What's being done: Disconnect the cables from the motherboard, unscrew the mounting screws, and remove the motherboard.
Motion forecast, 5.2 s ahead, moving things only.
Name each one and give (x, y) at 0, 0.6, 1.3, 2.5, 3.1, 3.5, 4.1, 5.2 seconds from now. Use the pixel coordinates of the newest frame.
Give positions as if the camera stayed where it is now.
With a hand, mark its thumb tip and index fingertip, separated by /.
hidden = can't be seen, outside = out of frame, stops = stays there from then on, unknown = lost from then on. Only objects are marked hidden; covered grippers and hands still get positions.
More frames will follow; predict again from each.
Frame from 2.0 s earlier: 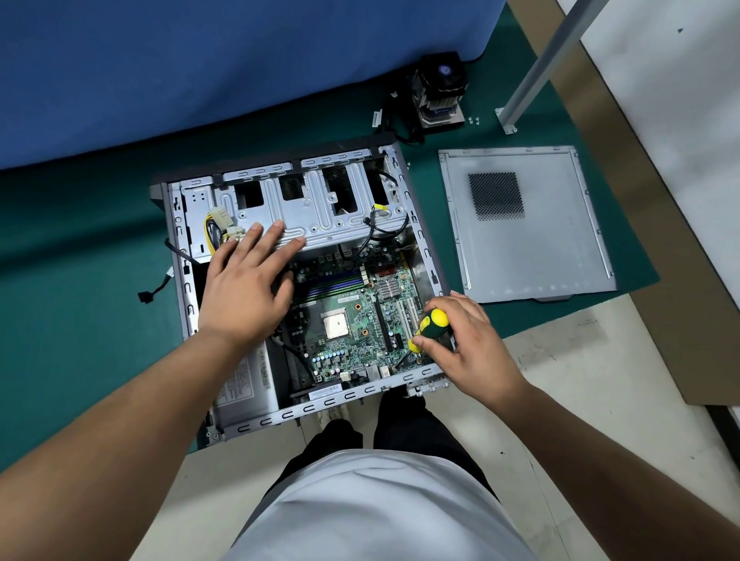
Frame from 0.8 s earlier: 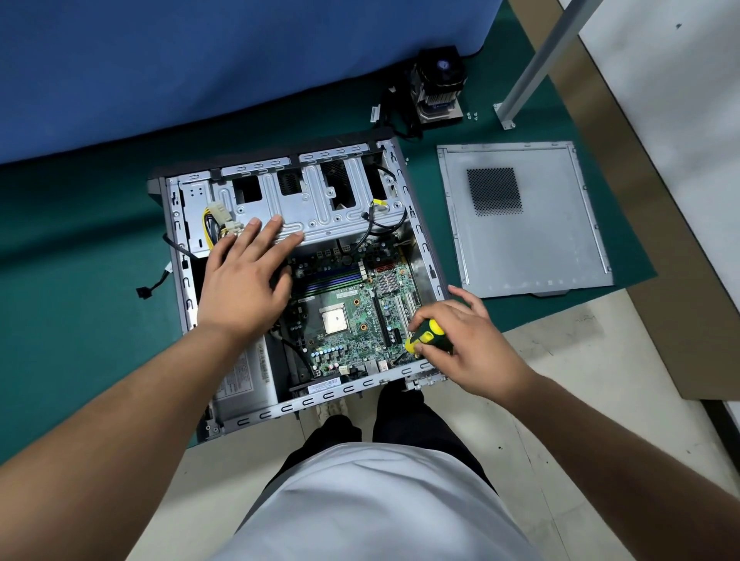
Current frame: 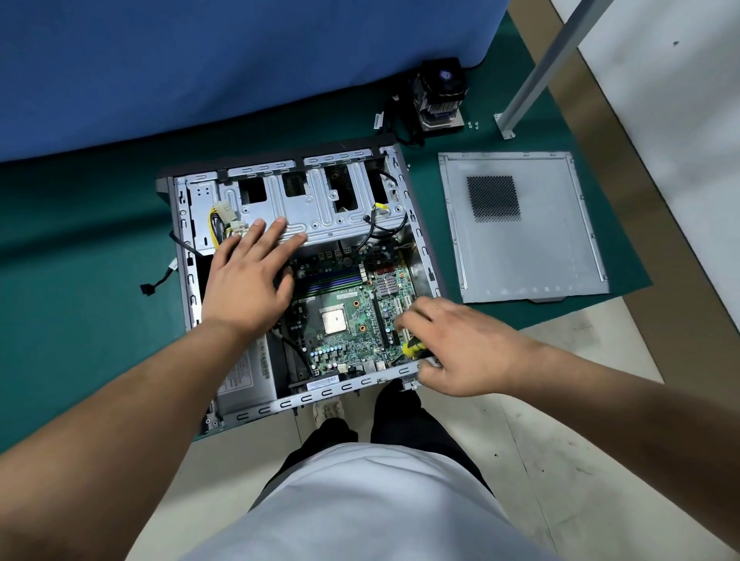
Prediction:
green and yellow screwdriver: (413, 347) (411, 350) (412, 349) (419, 347) (435, 322) (445, 284) (436, 271) (398, 250)
small silver screw: hidden hidden hidden hidden (395, 338) (369, 299) (362, 284) (377, 251)
left hand: (288, 271)/(295, 230) (286, 270)/(294, 229) (286, 271)/(294, 229) (284, 273)/(294, 230) (286, 272)/(302, 236) (353, 296)/(361, 293) (356, 293)/(362, 286) (380, 255)/(387, 257)
right hand: (419, 355)/(404, 326) (411, 357)/(409, 332) (418, 354)/(409, 333) (440, 351)/(419, 343) (455, 325)/(440, 315) (475, 287)/(470, 271) (447, 252)/(448, 241) (379, 258)/(381, 251)

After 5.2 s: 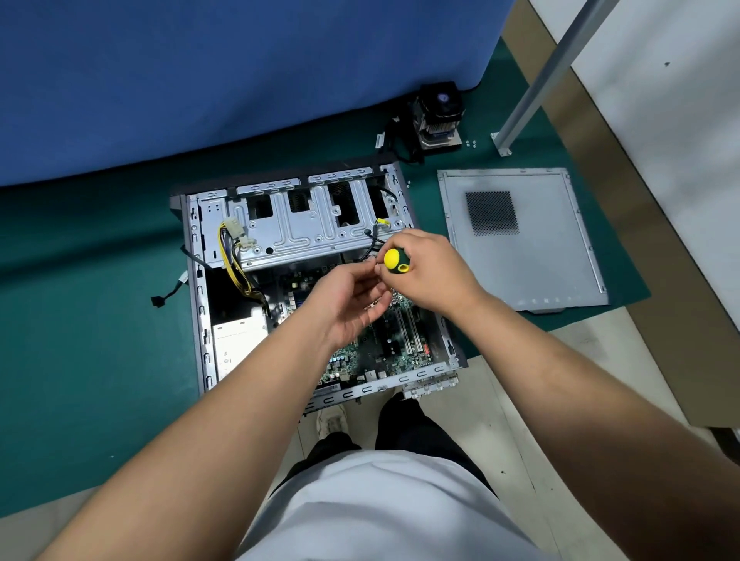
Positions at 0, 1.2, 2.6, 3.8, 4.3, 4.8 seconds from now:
green and yellow screwdriver: (397, 261) (420, 169) (405, 221) (430, 325) (429, 326) (432, 331)
small silver screw: (377, 263) (408, 182) stops
left hand: (379, 266)/(387, 269) (333, 193)/(324, 163) (380, 278)/(393, 267) (296, 291)/(300, 249) stops
right hand: (378, 269)/(381, 262) (417, 183)/(420, 181) (409, 186)/(419, 170) (418, 337)/(423, 307) (420, 338)/(424, 308) (420, 344)/(426, 315)

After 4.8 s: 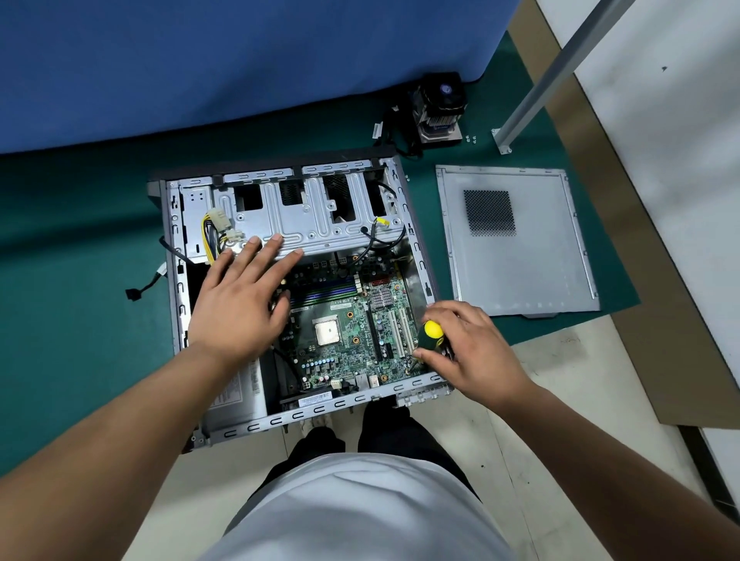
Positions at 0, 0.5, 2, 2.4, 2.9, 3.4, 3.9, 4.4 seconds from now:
green and yellow screwdriver: (429, 339) (426, 355) (420, 365) stops
right hand: (417, 353)/(424, 321) (423, 350)/(441, 347) (419, 368)/(424, 352) (420, 371)/(419, 346) (425, 365)/(417, 345) (420, 357)/(411, 340) (421, 369)/(422, 344) (436, 372)/(425, 364)

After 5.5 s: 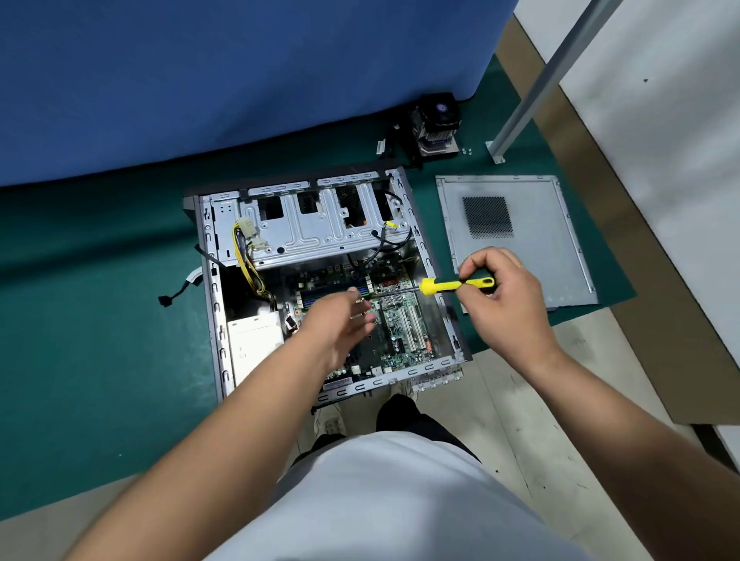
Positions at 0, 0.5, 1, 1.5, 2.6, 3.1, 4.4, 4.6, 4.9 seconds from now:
green and yellow screwdriver: (441, 286) (434, 270) (481, 213) (412, 271) (430, 245) (453, 201) (426, 171) (422, 171) (424, 166)
small silver screw: (364, 297) (363, 284) (380, 289) (391, 288) hidden hidden hidden hidden (409, 189)
left hand: (357, 295)/(364, 295) (360, 289)/(367, 289) (374, 300)/(379, 291) (394, 296)/(387, 289) (370, 245)/(374, 238) (344, 189)/(339, 163) (338, 193)/(337, 166) stops
right hand: (464, 289)/(460, 279) (456, 267)/(466, 249) (449, 224)/(451, 217) (395, 287)/(397, 282) (410, 254)/(421, 256) (439, 210)/(444, 217) (422, 186)/(421, 185) stops

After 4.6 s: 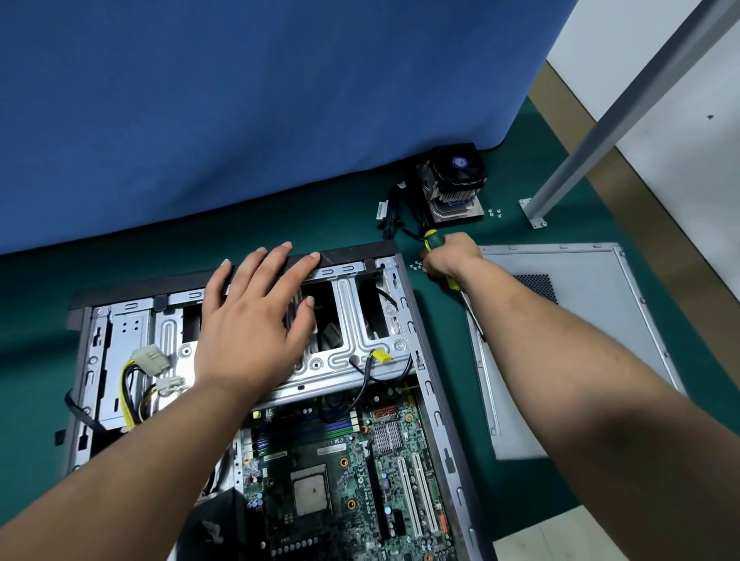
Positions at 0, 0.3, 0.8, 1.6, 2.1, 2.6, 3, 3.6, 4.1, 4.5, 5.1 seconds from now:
green and yellow screwdriver: (436, 242) (437, 237) (487, 244) (306, 412) (251, 446) (229, 452) (231, 445) (232, 444) (224, 444) stops
left hand: (302, 297)/(305, 254) (302, 297)/(304, 255) (319, 327)/(326, 287) (184, 450)/(192, 393) (156, 438)/(179, 377) (167, 422)/(166, 360) (169, 423)/(181, 368) stops
right hand: (428, 263)/(430, 260) (429, 265)/(430, 259) (455, 204)/(478, 189) (299, 397)/(323, 363) (252, 458)/(254, 404) (245, 460)/(239, 425) (250, 456)/(242, 424) (250, 457)/(239, 424) (226, 460)/(239, 408) (218, 452)/(249, 425) (221, 450)/(248, 417)

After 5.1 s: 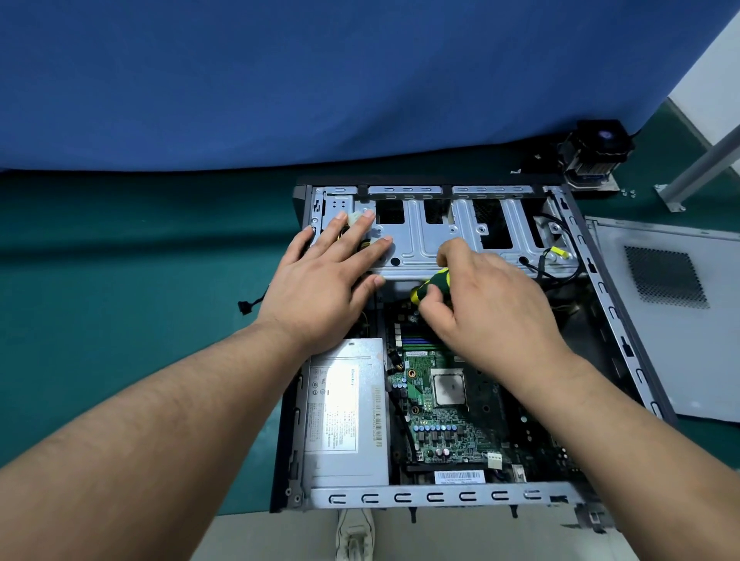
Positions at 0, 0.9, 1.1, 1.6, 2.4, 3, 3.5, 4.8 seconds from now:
green and yellow screwdriver: (425, 290) (414, 290) (407, 296) (414, 289) (425, 284) (430, 287) (426, 299) (436, 305)
right hand: (431, 286)/(446, 272) (406, 293)/(426, 272) (409, 281)/(435, 270) (418, 292)/(428, 271) (406, 284)/(443, 270) (413, 281)/(451, 268) (429, 301)/(437, 277) (463, 324)/(451, 314)

